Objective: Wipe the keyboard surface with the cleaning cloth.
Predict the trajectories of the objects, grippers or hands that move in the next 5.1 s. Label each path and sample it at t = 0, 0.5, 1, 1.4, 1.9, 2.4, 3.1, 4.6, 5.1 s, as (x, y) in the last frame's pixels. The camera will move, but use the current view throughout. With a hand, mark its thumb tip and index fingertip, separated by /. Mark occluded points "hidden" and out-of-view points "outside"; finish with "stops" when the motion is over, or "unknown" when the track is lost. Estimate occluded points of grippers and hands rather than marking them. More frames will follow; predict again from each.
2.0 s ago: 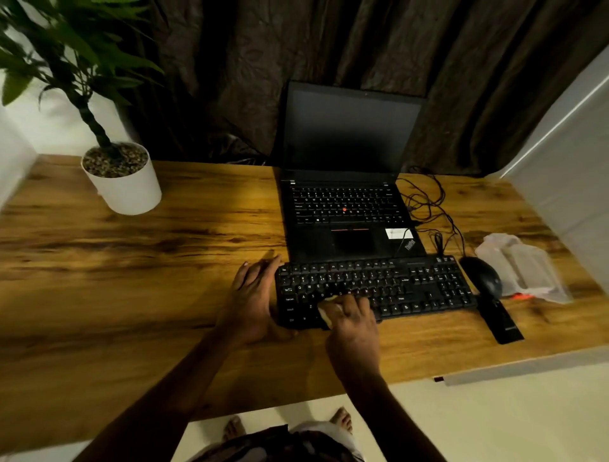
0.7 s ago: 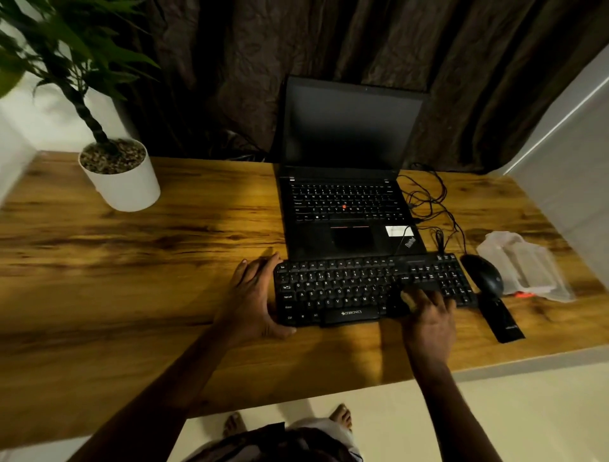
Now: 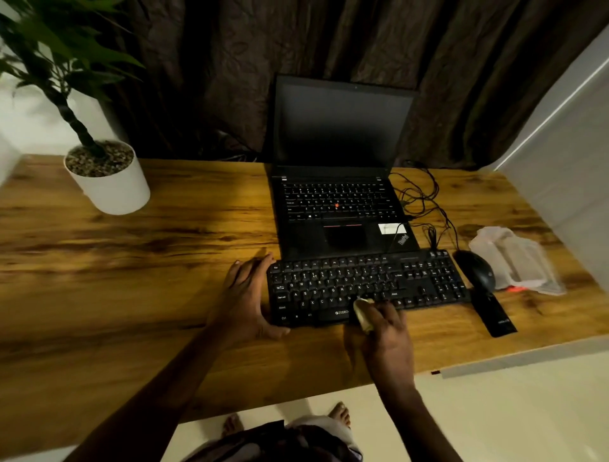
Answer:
yellow cleaning cloth: (364, 314) (323, 325) (305, 323) (303, 321) (272, 326) (345, 316) (377, 319) (439, 307) (436, 308)
left hand: (294, 333)/(269, 251) (295, 334)/(269, 253) (295, 330)/(268, 252) (286, 318)/(268, 252) (287, 316)/(271, 253) (289, 335)/(274, 256) (371, 321)/(358, 284) (377, 316)/(358, 287) (379, 317)/(357, 288)
right hand: (357, 333)/(359, 305) (329, 349)/(318, 320) (307, 343)/(299, 314) (307, 335)/(299, 314) (277, 338)/(269, 317) (347, 327)/(343, 314) (373, 334)/(373, 307) (440, 323)/(442, 298) (440, 329)/(439, 299)

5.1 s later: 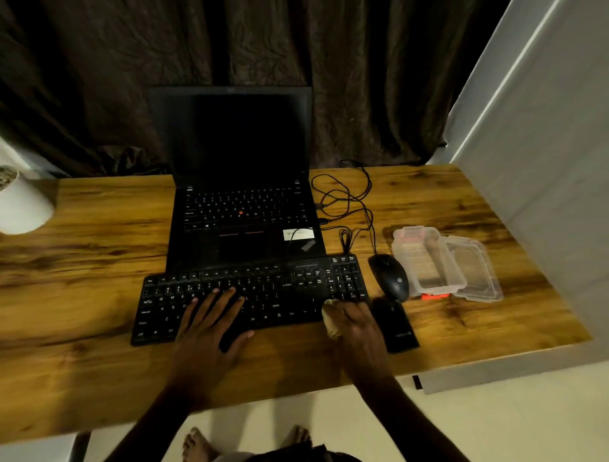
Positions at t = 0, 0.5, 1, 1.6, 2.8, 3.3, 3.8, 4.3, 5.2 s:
yellow cleaning cloth: (330, 319) (344, 317) (358, 302) (345, 308) (343, 295) (334, 291) (326, 288) (316, 293) (316, 282)
right hand: (335, 343)/(331, 309) (350, 334)/(343, 306) (360, 314)/(357, 292) (353, 318)/(346, 295) (352, 307)/(349, 285) (343, 296)/(340, 279) (333, 292)/(329, 278) (324, 302)/(319, 285) (314, 297)/(316, 272)

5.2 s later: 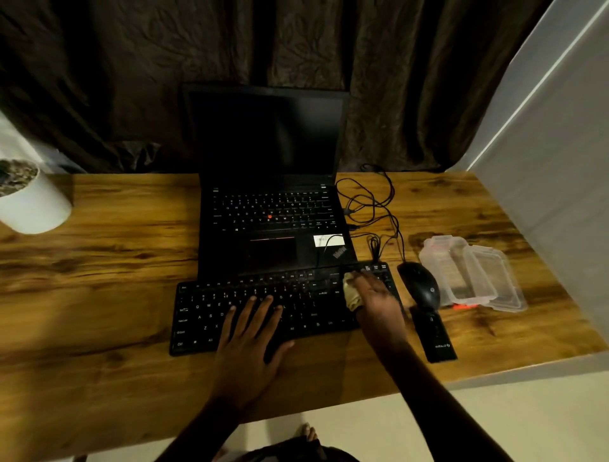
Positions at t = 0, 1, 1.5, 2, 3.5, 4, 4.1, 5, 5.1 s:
yellow cleaning cloth: (352, 291) (371, 289) (361, 295) (360, 292) (377, 276) (381, 278) (382, 277) (376, 276) (364, 277)
right hand: (351, 306)/(352, 281) (373, 302)/(368, 279) (364, 308)/(361, 288) (359, 305)/(357, 286) (383, 286)/(376, 263) (392, 296)/(382, 266) (391, 295)/(384, 265) (394, 295)/(378, 262) (380, 293)/(368, 263)

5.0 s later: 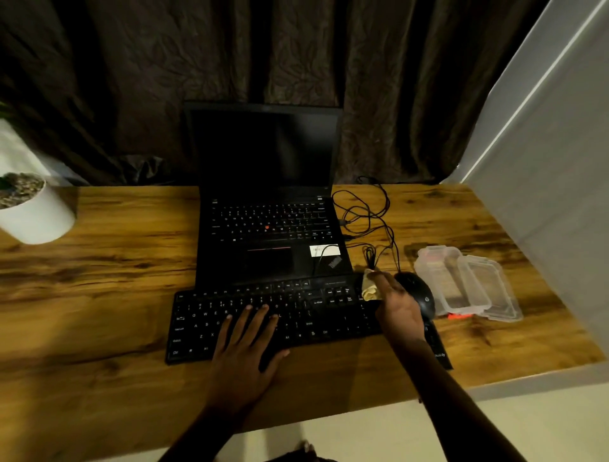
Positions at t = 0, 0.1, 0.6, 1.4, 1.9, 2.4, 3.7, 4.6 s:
yellow cleaning cloth: (370, 286) (359, 287) (339, 290) (313, 290) (222, 313) (205, 316) (235, 308) (267, 315)
left hand: (285, 350)/(272, 321) (284, 350)/(271, 321) (285, 351)/(272, 323) (198, 369)/(168, 292) (188, 375)/(174, 285) (190, 368)/(173, 285) stops
right hand: (388, 304)/(372, 271) (374, 303)/(363, 273) (351, 304)/(340, 275) (319, 300)/(316, 280) (233, 337)/(215, 308) (205, 352)/(195, 317) (230, 298)/(240, 312) (270, 317)/(270, 291)

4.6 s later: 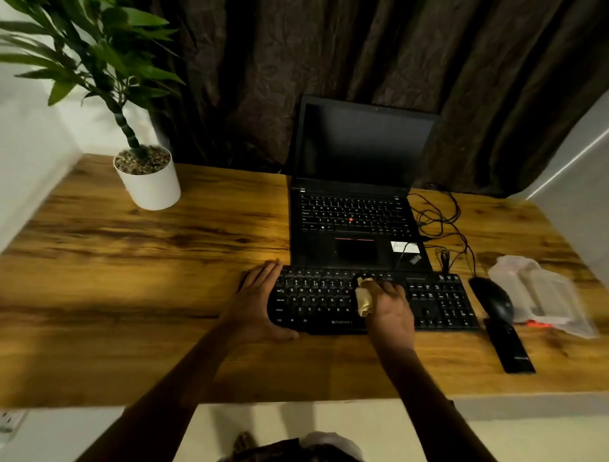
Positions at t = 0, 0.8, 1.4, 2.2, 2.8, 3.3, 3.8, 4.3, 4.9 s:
yellow cleaning cloth: (364, 298) (359, 302) (354, 297) (342, 289) (355, 291) (287, 302) (362, 300) (360, 299) (462, 315)
left hand: (300, 335)/(279, 259) (301, 335)/(280, 259) (300, 334)/(280, 259) (301, 334)/(280, 258) (301, 333)/(279, 258) (298, 331)/(279, 260) (301, 336)/(279, 259) (364, 340)/(347, 288) (372, 333)/(344, 287)
right hand: (367, 300)/(366, 277) (361, 313)/(358, 293) (352, 312)/(354, 284) (348, 311)/(346, 294) (360, 305)/(355, 291) (292, 331)/(284, 308) (356, 317)/(363, 300) (353, 323)/(360, 298) (469, 339)/(465, 316)

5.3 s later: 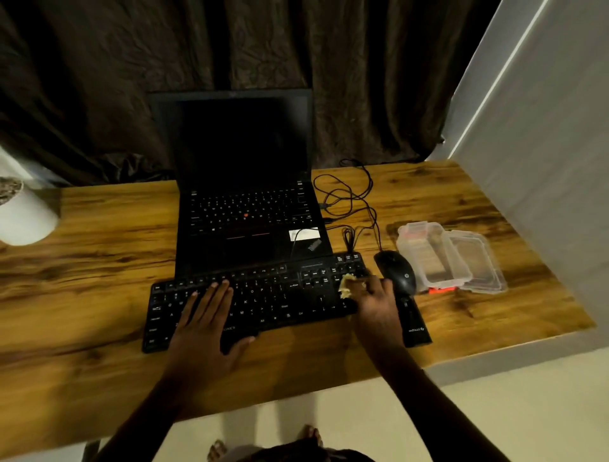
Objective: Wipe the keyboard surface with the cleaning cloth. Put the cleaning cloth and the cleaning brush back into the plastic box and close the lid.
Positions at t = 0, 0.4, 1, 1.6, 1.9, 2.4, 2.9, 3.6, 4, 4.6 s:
yellow cleaning cloth: (348, 287) (341, 275) (348, 265) (306, 276) (313, 276) (335, 279) (350, 285) (433, 241) (420, 249) (431, 248)
left hand: (253, 335)/(229, 290) (252, 335)/(229, 291) (252, 337)/(228, 290) (252, 335)/(228, 289) (253, 336)/(229, 289) (287, 319)/(273, 275) (344, 283)/(334, 249) (400, 262)/(401, 243) (418, 285)/(428, 257) (407, 279)/(431, 256)
right hand: (358, 305)/(351, 283) (356, 295)/(342, 267) (361, 282)/(350, 251) (321, 293)/(306, 267) (335, 295)/(307, 267) (335, 281)/(329, 258) (349, 279)/(337, 270) (428, 251)/(434, 240) (426, 259)/(431, 229) (441, 277)/(431, 269)

